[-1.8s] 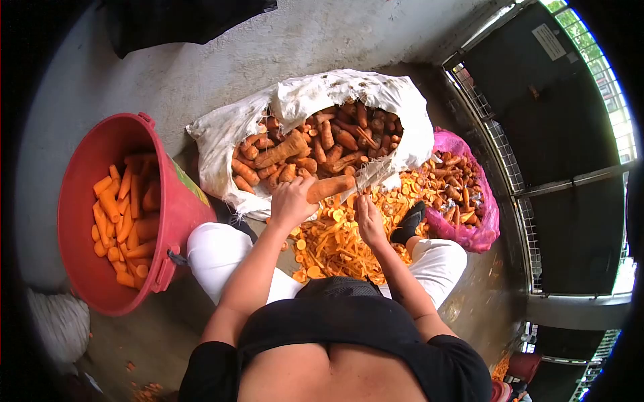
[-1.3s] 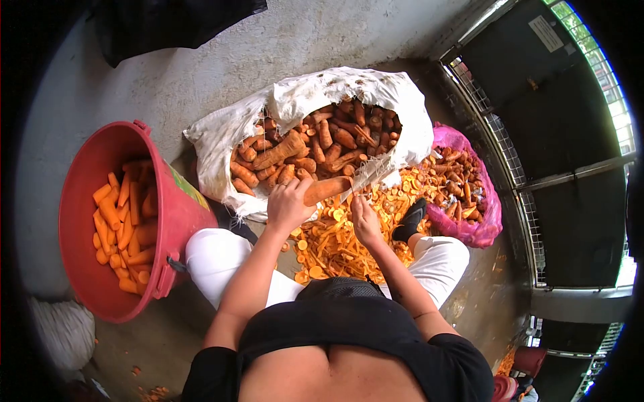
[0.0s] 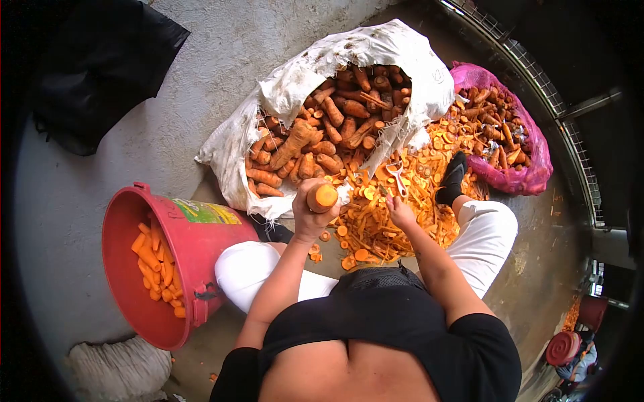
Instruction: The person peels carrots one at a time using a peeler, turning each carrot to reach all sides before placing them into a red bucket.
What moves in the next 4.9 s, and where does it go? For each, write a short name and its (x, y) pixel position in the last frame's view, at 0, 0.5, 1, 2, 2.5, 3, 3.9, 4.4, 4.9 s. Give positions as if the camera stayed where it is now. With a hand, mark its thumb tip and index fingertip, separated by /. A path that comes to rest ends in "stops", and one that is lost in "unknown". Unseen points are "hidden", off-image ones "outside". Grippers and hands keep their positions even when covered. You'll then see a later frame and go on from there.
large carrot: (322, 197) (306, 186) (322, 199) (334, 191) (327, 185) (319, 198) (298, 149) (319, 198) (311, 238)
pink-handled knife: (388, 196) (387, 202) (388, 198) hidden hidden hidden (413, 230) stops
pale pink Y-shaped peeler: (396, 177) (396, 177) (396, 177) (397, 175) (400, 179) (394, 182) (443, 148) (433, 183) (429, 178)
left hand: (339, 202)/(324, 183) (301, 180)/(312, 176) (310, 213)/(347, 195) (318, 176)/(336, 185) (313, 173)/(329, 178) (303, 185)/(319, 187) (254, 119)/(318, 123) (283, 177)/(336, 173) (274, 234)/(332, 208)
right hand: (387, 201)/(395, 205) (386, 209)/(395, 210) (387, 200)/(393, 202) (396, 186)/(407, 185) (395, 194)/(410, 182) (396, 183)/(394, 196) (470, 177)/(446, 166) (469, 150)/(451, 189) (452, 146)/(440, 169)

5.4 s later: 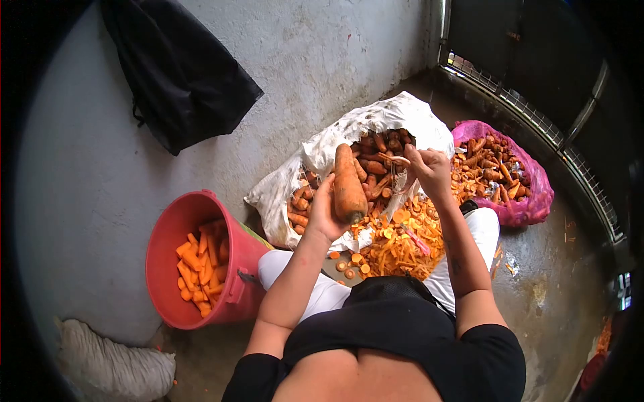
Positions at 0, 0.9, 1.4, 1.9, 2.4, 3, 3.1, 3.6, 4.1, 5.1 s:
large carrot: (348, 185) (354, 195) (358, 201) (362, 217) (367, 214) (352, 196) (353, 198) (353, 207) (361, 215) (357, 207)
pale pink Y-shaped peeler: (402, 171) (363, 209) (363, 220) (374, 197) (388, 159) (372, 198) (371, 196) (365, 220) (376, 201) (365, 225)
left hand: (333, 174)/(358, 175) (350, 180)/(368, 187) (354, 186)/(369, 193) (356, 196)/(371, 194) (362, 203)/(373, 209) (352, 189)/(357, 189) (350, 189)/(359, 192) (346, 195)/(359, 199) (356, 197)/(370, 202) (352, 201)/(363, 205)
right hand: (409, 146)/(410, 168) (364, 177)/(380, 188) (364, 193)/(379, 195) (373, 174)/(382, 180) (394, 146)/(399, 154) (365, 175)/(370, 191) (365, 175)/(373, 192) (366, 195)/(373, 197) (373, 183)/(376, 184) (368, 202)/(377, 204)

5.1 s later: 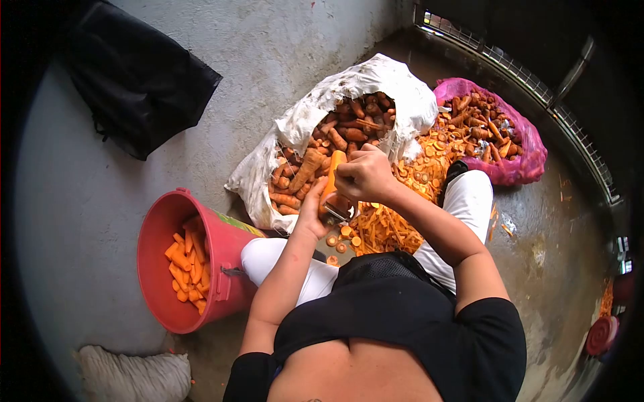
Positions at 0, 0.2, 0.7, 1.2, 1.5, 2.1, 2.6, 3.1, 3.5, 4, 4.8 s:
large carrot: (332, 184) (333, 182) (342, 185) (333, 186) (334, 187) (338, 186) (332, 186) (341, 193) (334, 186) (336, 186) (347, 190)
pale pink Y-shaped peeler: (340, 205) (340, 204) (384, 125) (339, 208) (345, 203) (379, 124) (341, 207) (364, 150) (377, 132) (346, 203) (367, 135)
left hand: (326, 178)/(338, 181) (327, 176)/(341, 179) (333, 176)/(354, 181) (327, 181)/(342, 185) (330, 180)/(345, 185) (328, 178)/(348, 183) (322, 179)/(339, 186) (332, 186)/(349, 191) (322, 177)/(341, 182) (328, 175)/(343, 179) (338, 183)/(353, 192)
right hand: (341, 179)/(351, 181) (342, 175)/(350, 176) (388, 108)/(392, 113) (341, 183)/(352, 185) (345, 174)/(353, 175) (386, 109)/(390, 113) (343, 182)/(351, 182) (367, 134)/(374, 136) (383, 126)/(383, 134) (353, 173)/(366, 180) (375, 118)/(382, 121)

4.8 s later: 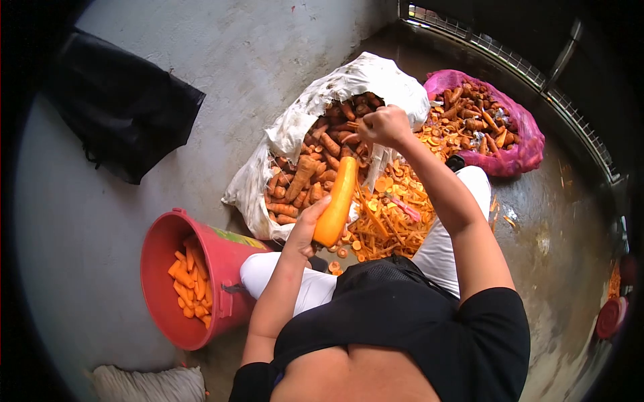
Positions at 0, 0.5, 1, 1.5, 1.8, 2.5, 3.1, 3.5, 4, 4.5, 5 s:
large carrot: (337, 202) (327, 194) (330, 191) (335, 195) (331, 195) (343, 204) (330, 193) (339, 203) (332, 196) (337, 202) (334, 193)
pale pink Y-shaped peeler: (354, 142) (350, 191) (336, 215) (374, 135) (342, 214) (372, 141) (338, 216) (356, 159) (356, 186) (349, 185) (364, 165)
left hand: (327, 197)/(344, 203) (315, 183)/(333, 185) (321, 187)/(338, 188) (322, 184)/(344, 190) (322, 185)/(340, 189) (331, 196)/(350, 202) (320, 186)/(337, 188) (328, 191)/(346, 197) (317, 185)/(339, 188) (323, 192)/(342, 197) (318, 181)/(340, 188)
right hand: (361, 124)/(368, 125) (354, 164)/(362, 171) (338, 184)/(348, 188) (384, 121)/(386, 127) (344, 187)/(356, 192) (382, 124)/(388, 129) (340, 193)/(353, 195) (361, 138)/(368, 147) (365, 165)/(366, 175) (356, 161)/(361, 167) (377, 146)/(378, 160)

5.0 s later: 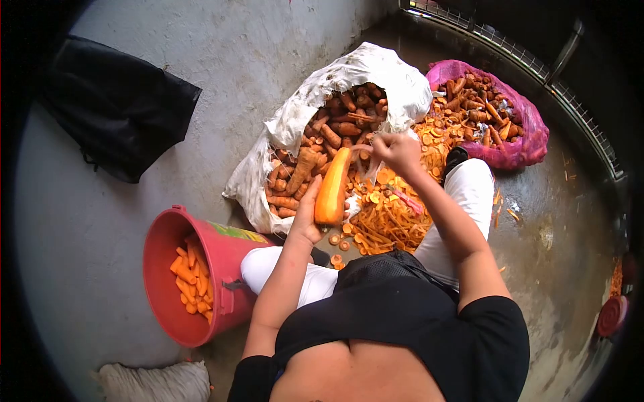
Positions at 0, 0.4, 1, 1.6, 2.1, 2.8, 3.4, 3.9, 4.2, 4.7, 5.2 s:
pale pink Y-shaped peeler: (364, 159) (341, 213) (378, 144) (341, 210) (375, 140) (347, 189) (343, 208) (342, 178) (395, 133) (342, 217) (380, 143)
right hand: (377, 138)/(378, 153) (343, 188)/(355, 193) (389, 129)/(393, 141) (343, 183)/(350, 185) (386, 122)/(388, 134) (350, 165)/(360, 172) (346, 183)/(356, 187) (344, 154)/(352, 163) (405, 114)/(402, 124) (343, 190)/(352, 192) (391, 124)/(397, 140)

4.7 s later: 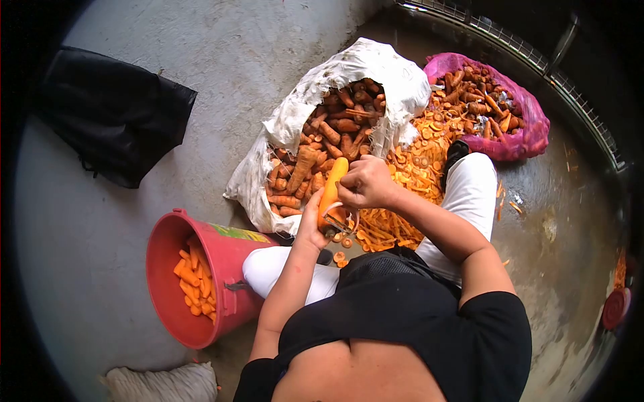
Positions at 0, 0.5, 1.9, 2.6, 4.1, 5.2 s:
large carrot: (332, 192) (333, 194) (330, 187) (344, 203) (333, 199) (341, 197)
pale pink Y-shaped peeler: (341, 215) (378, 139) (352, 198) (389, 114) (353, 186) (352, 204)
left hand: (319, 185)/(337, 187) (319, 186)/(342, 190) (314, 179)/(337, 181) (336, 198)/(347, 199) (315, 188)/(340, 191) (327, 185)/(346, 186)
right hand: (341, 188)/(351, 190) (388, 119)/(395, 135) (356, 173)/(363, 177) (399, 98)/(401, 107) (361, 160)/(370, 172) (357, 177)/(368, 183)

